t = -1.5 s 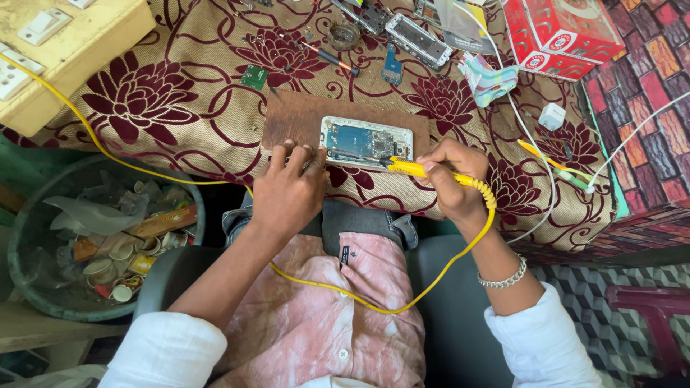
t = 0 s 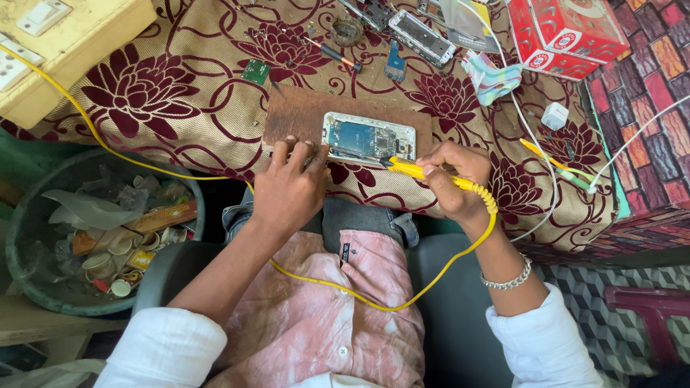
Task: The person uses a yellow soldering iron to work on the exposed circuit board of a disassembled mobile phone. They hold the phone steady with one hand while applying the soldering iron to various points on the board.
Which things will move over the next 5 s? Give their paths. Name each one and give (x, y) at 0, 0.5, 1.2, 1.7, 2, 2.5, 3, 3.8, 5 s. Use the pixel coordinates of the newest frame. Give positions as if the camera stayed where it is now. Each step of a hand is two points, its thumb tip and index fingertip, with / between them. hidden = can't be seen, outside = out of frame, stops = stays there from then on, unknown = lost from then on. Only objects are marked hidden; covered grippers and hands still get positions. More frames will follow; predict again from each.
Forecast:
yellow soldering iron: (406, 168) (406, 170) (410, 168) (413, 166) (414, 165) (413, 166) (412, 166) (405, 163) (428, 144)
right hand: (430, 168)/(430, 170) (430, 172)/(431, 169) (433, 169)/(434, 169) (439, 161)/(439, 166) (439, 162)/(442, 168) (438, 164)/(443, 168) (437, 164)/(441, 170) (428, 164)/(429, 168) (455, 137)/(438, 135)

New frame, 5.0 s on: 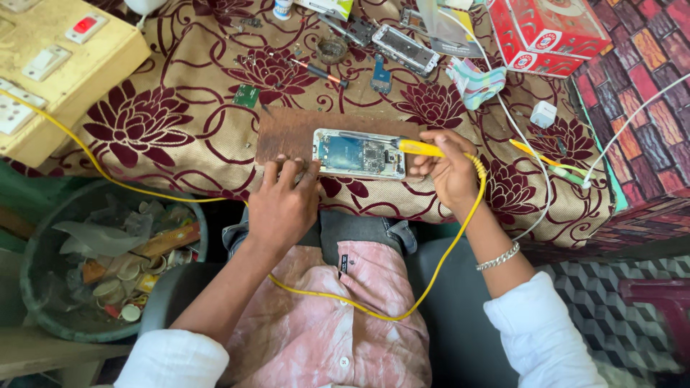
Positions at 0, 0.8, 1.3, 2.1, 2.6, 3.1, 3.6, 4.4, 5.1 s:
yellow soldering iron: (415, 148) (435, 142) (435, 142) (420, 146) (413, 154) (410, 153) (411, 154) (404, 171) (397, 173)
right hand: (441, 139)/(425, 138) (471, 136)/(442, 136) (472, 132)/(444, 136) (439, 137)/(430, 139) (424, 147)/(424, 144) (420, 149)/(420, 144) (424, 147)/(424, 145) (415, 161)/(424, 178) (401, 169)/(414, 185)

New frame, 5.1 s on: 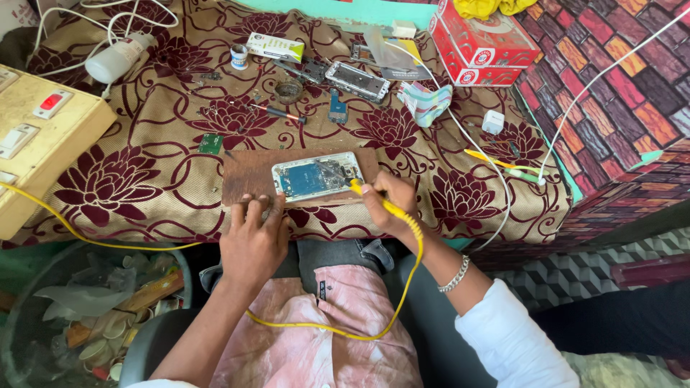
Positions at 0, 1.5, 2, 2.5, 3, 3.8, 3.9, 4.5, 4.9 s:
yellow soldering iron: (362, 191) (407, 184) (409, 187) (403, 184) (402, 182) (397, 183) (397, 182) (393, 183) (391, 183)
right hand: (365, 186)/(380, 199) (430, 176)/(411, 181) (432, 181)/(411, 187) (420, 176)/(407, 186) (418, 174)/(407, 182) (414, 175)/(399, 188) (413, 175)/(399, 187) (410, 176)/(395, 187) (407, 176)/(395, 184)

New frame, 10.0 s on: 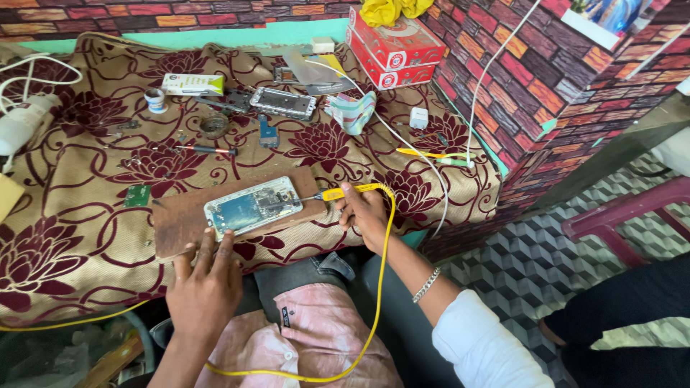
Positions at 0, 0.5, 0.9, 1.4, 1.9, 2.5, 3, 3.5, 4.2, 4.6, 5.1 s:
left hand: (231, 258)/(229, 233) (234, 260)/(230, 232) (235, 262)/(230, 233) (229, 264)/(232, 232) (231, 263)/(233, 233) (230, 263)/(230, 233) (231, 262)/(221, 231) (238, 263)/(215, 226) (233, 258)/(221, 232) (229, 259)/(222, 237) (236, 252)/(223, 246)

